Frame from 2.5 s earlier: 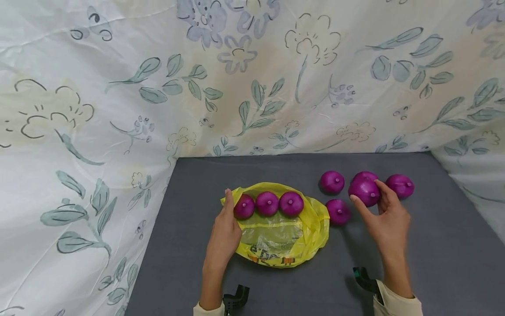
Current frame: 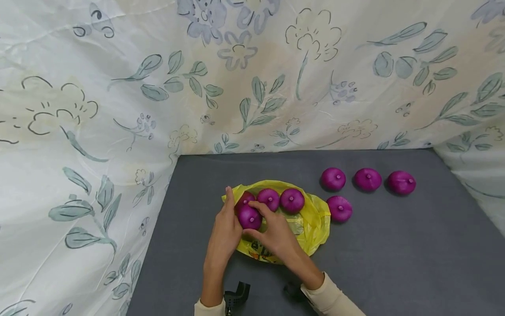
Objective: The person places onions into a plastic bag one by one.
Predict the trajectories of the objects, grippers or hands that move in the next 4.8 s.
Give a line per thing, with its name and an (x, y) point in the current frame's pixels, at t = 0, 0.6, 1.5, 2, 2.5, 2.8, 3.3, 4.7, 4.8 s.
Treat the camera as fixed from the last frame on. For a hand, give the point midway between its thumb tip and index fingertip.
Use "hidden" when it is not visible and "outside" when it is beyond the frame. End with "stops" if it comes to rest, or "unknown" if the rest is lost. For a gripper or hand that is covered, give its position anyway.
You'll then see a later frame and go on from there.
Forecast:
right hand: (248, 219) (243, 223) (244, 224) (257, 215) (323, 190) (356, 185) (376, 189) (343, 203) (343, 203)

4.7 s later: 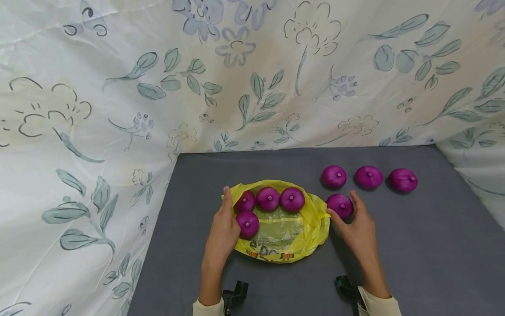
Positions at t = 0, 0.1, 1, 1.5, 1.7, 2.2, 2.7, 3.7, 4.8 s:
purple onion: (339, 206) (339, 206) (338, 204) (340, 204) (343, 201) (340, 193) (311, 194) (276, 214) (269, 225)
right hand: (344, 201) (344, 201) (342, 202) (344, 200) (346, 198) (343, 191) (312, 195) (274, 215) (268, 225)

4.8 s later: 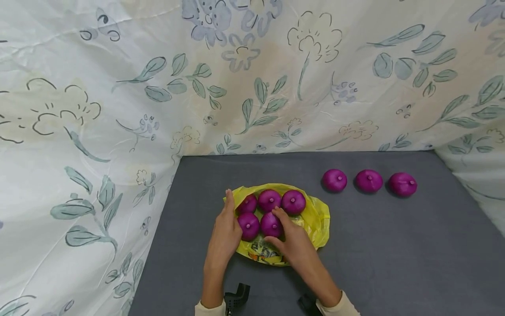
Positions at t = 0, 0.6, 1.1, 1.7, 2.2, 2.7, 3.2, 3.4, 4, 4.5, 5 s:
right hand: (270, 225) (269, 228) (271, 224) (289, 212) (323, 201) (345, 191) (350, 183) (350, 182) (342, 178) (337, 179) (334, 182)

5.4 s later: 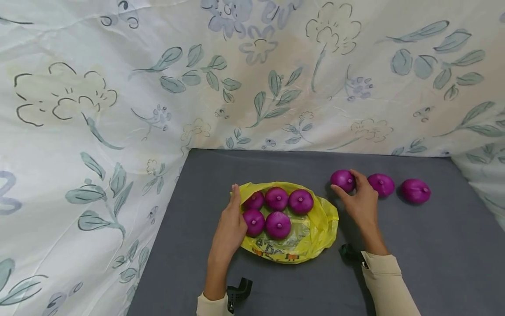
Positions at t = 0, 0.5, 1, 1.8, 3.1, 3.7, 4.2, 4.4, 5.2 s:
purple onion: (342, 182) (347, 176) (334, 180) (317, 199) (305, 220) stops
right hand: (345, 179) (348, 174) (336, 179) (318, 201) (304, 220) (303, 222) (302, 222) (303, 222) (307, 217)

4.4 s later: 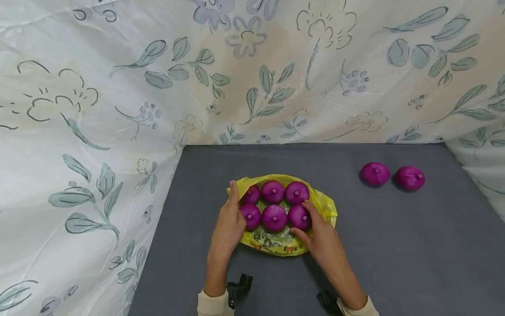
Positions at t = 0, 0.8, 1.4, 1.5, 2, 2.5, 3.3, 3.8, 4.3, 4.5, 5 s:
purple onion: (410, 177) (410, 177) (410, 177) (410, 177) (410, 177) (410, 177) (410, 177) (410, 180) (412, 179) (416, 177) (414, 165)
right hand: (299, 216) (303, 211) (347, 194) (357, 192) (398, 187) (434, 177) (427, 177) (419, 177) (420, 177) (425, 174) (423, 164)

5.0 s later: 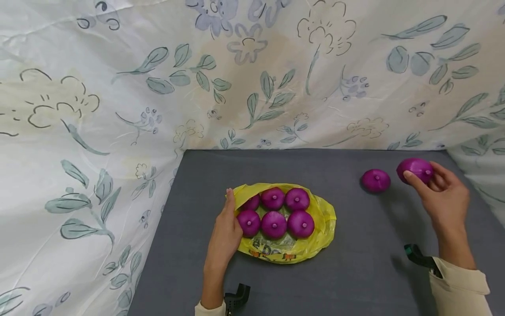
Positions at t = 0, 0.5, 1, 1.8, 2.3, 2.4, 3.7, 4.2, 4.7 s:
purple onion: (415, 171) (388, 165) (365, 172) (311, 196) (293, 209) (288, 214) (261, 240) (260, 242) (255, 248)
right hand: (423, 169) (399, 165) (373, 173) (319, 198) (296, 212) (289, 217) (260, 242) (257, 242) (254, 249)

